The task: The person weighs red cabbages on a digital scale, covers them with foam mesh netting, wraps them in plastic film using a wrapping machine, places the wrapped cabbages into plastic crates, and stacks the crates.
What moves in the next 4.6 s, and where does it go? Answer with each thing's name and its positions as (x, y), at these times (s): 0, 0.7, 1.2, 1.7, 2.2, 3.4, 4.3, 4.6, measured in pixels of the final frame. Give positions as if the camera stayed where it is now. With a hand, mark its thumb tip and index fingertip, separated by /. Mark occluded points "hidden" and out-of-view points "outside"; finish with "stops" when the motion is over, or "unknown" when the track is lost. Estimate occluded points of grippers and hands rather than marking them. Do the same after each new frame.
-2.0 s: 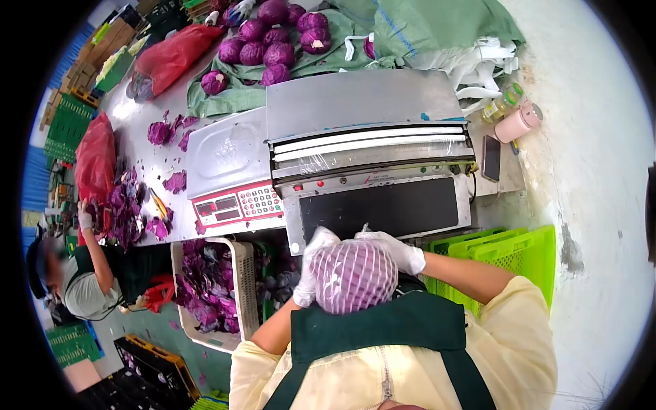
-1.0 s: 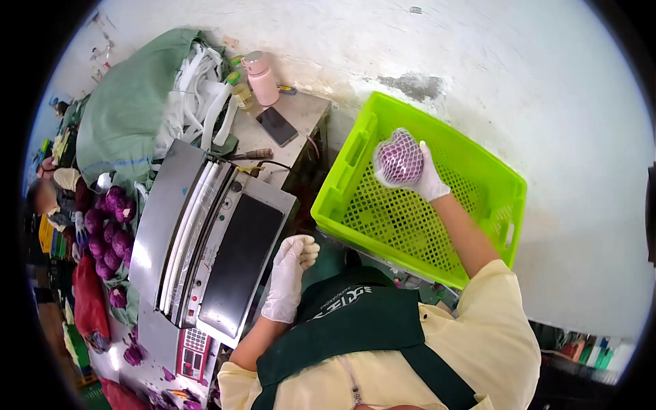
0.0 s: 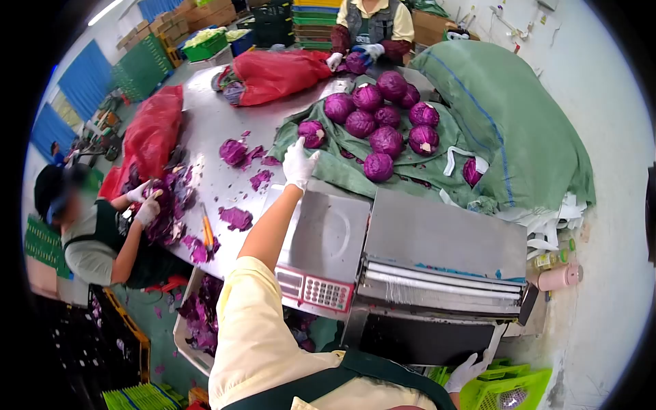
red cabbage: (386, 141) (386, 141) (386, 141) (399, 139) (379, 148) (326, 237) (310, 226) (310, 226)
white foam net sleeve: hidden hidden hidden hidden hidden hidden (463, 321) (470, 358)
left hand: (318, 152)/(302, 137) (396, 140)/(390, 116) (378, 121)/(369, 121) (409, 145)/(397, 123) (392, 147)/(373, 128) (329, 225)/(307, 195) (456, 310)/(458, 296) (433, 329)/(432, 322)
right hand: (476, 354)/(488, 351) (478, 347)/(488, 349) (476, 347)/(488, 347) (477, 347)/(489, 348) (476, 347)/(487, 349) (529, 242)/(529, 232) (458, 327)/(455, 325) (466, 334)/(446, 329)

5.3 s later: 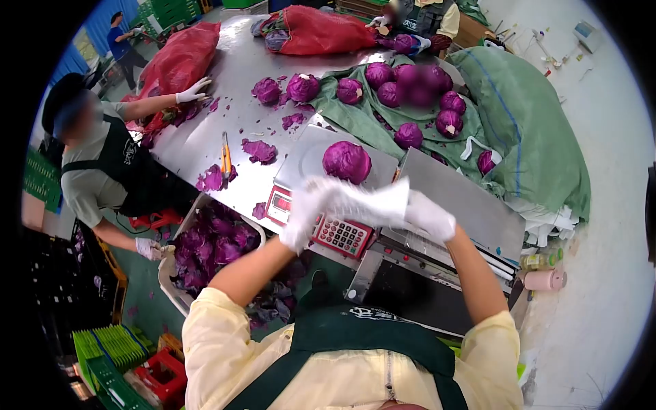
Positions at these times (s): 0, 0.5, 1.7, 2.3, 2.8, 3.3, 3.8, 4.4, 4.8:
red cabbage: (346, 163) (333, 173) (514, 219) (485, 225) (490, 225) (490, 225) (497, 245) (444, 309) (417, 332)
white foam net sleeve: (364, 201) (335, 167) (511, 219) (483, 226) (489, 226) (489, 226) (497, 245) (444, 309) (417, 333)
clear plastic film sheet: hidden hidden hidden hidden (450, 258) (497, 247) (487, 250) (435, 308) (410, 334)
left hand: (334, 186)/(332, 185) (308, 156)/(324, 160) (527, 203)/(525, 183) (496, 197)/(496, 202) (414, 234)/(438, 228) (480, 215)/(479, 208) (503, 226)/(493, 223) (412, 318)/(408, 310) (377, 318)/(380, 327)
right hand: (390, 204)/(389, 205) (360, 145)/(352, 148) (546, 209)/(527, 198) (502, 213)/(493, 209) (512, 280)/(509, 266) (546, 262)/(544, 260) (512, 263)/(506, 229) (477, 330)/(467, 321) (464, 334)/(457, 345)

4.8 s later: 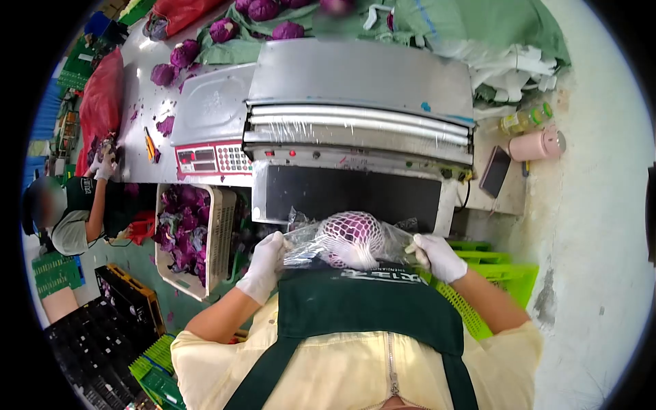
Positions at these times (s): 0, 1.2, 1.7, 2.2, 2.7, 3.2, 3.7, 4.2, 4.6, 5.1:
red cabbage: (351, 240) (327, 293) (482, 317) (473, 321) (473, 321) (473, 321) hidden hidden hidden hidden
white foam net sleeve: (351, 241) (327, 293) (482, 317) (473, 321) (473, 321) (473, 321) hidden hidden hidden hidden
large red cabbage: hidden hidden hidden (271, 2) (285, 4) (258, 20) (196, 94) (204, 93) (210, 97) (204, 106)
clear plastic film sheet: (348, 244) (327, 289) (482, 317) (473, 321) (473, 321) (473, 321) hidden hidden hidden hidden
left hand: (281, 233)/(287, 244) (344, 242)/(354, 228) (414, 264)/(420, 260) (232, 71)/(230, 59) (293, 13)/outside (252, 9)/(247, 14) (188, 77)/(197, 82) (208, 84)/(192, 67) (211, 88)/(199, 73) (180, 91)/(177, 91)
right hand: (418, 233)/(410, 249) (373, 324)/(353, 276) (493, 334)/(491, 318) (466, 238)/(485, 226) (442, 211)/(453, 208) (441, 210)/(451, 207) (443, 208)/(453, 206) (495, 212)/(516, 200) (524, 176)/(527, 165) (495, 65)/(507, 74)

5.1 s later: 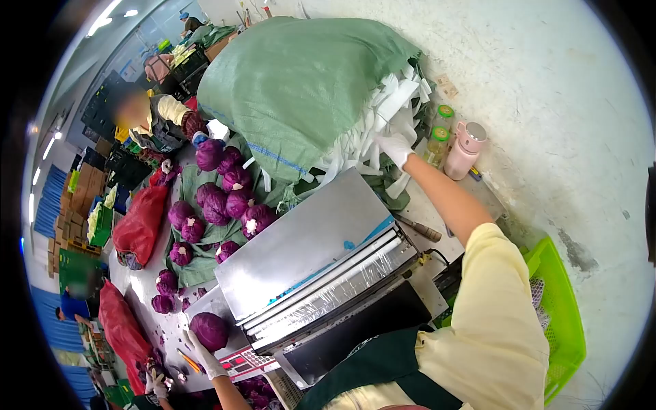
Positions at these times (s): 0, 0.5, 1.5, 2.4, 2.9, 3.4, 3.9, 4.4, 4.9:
large red cabbage: (209, 331) (209, 331) (209, 331) (209, 331) (209, 331) (209, 331) (201, 366) (238, 406) (321, 404)
white foam net sleeve: (381, 128) (383, 138) outside outside outside (189, 338) (191, 379) outside outside
left hand: (186, 332)/(184, 329) (188, 339)/(187, 334) (219, 388)/(214, 381) (300, 362)/(298, 358) (282, 403)/(293, 384) (202, 350)/(208, 343) (198, 374)/(203, 353) (222, 383)/(241, 374) (273, 387)/(284, 376)
right hand: (372, 136)/(389, 125) (399, 162)/(405, 163) (309, 362)/(302, 359) (308, 374)/(283, 351) (268, 351)/(260, 351) (182, 304)/(188, 307) (191, 341)/(192, 344) outside (336, 358)/(325, 357)

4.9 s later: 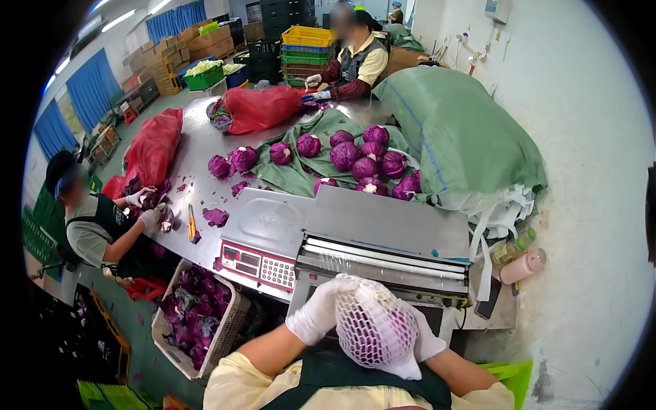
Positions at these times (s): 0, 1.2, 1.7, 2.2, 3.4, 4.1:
large red cabbage: (375, 326) (403, 221) (394, 211) (394, 211) (389, 328) (378, 345)
white foam net sleeve: (375, 326) (404, 223) (394, 211) (394, 211) (388, 328) (377, 345)
clear plastic film sheet: hidden hidden (392, 268) (395, 210) (378, 327) (374, 346)
left hand: (350, 285)/(370, 283) (379, 209)/(379, 201) (330, 254)/(353, 244) (334, 188)/(339, 174) (339, 324)/(341, 330) (370, 357)/(373, 355)
right hand: (397, 306)/(378, 304) (425, 204)/(414, 205) (452, 277)/(445, 273) (476, 198)/(477, 197) (428, 338)/(423, 337) (371, 352)/(369, 350)

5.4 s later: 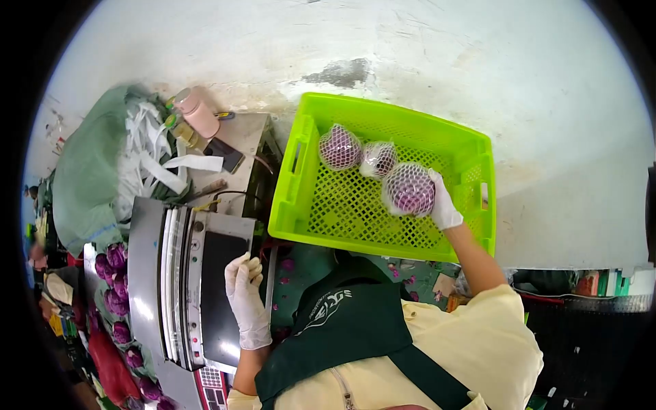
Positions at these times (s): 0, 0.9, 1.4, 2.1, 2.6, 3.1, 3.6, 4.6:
red cabbage with white stem: (151, 389) (151, 389) (143, 384) (156, 382) (166, 378) stops
white foam net sleeve: hidden hidden hidden hidden (170, 173) (190, 155) (152, 286) (169, 373)
left hand: (242, 265)/(245, 256) (156, 381)/(152, 381) (144, 380)/(139, 393) (157, 385)/(144, 392) (163, 380)/(147, 394) (174, 391)/(169, 391) (138, 309)/(141, 306) (174, 396)/(174, 395)
right hand: (431, 169)/(409, 170) (199, 249)/(194, 229) (245, 221)/(251, 207) (238, 214)/(242, 199) (179, 167)/(179, 164) (170, 157)/(182, 147) (144, 288)/(146, 283) (163, 364)/(165, 362)

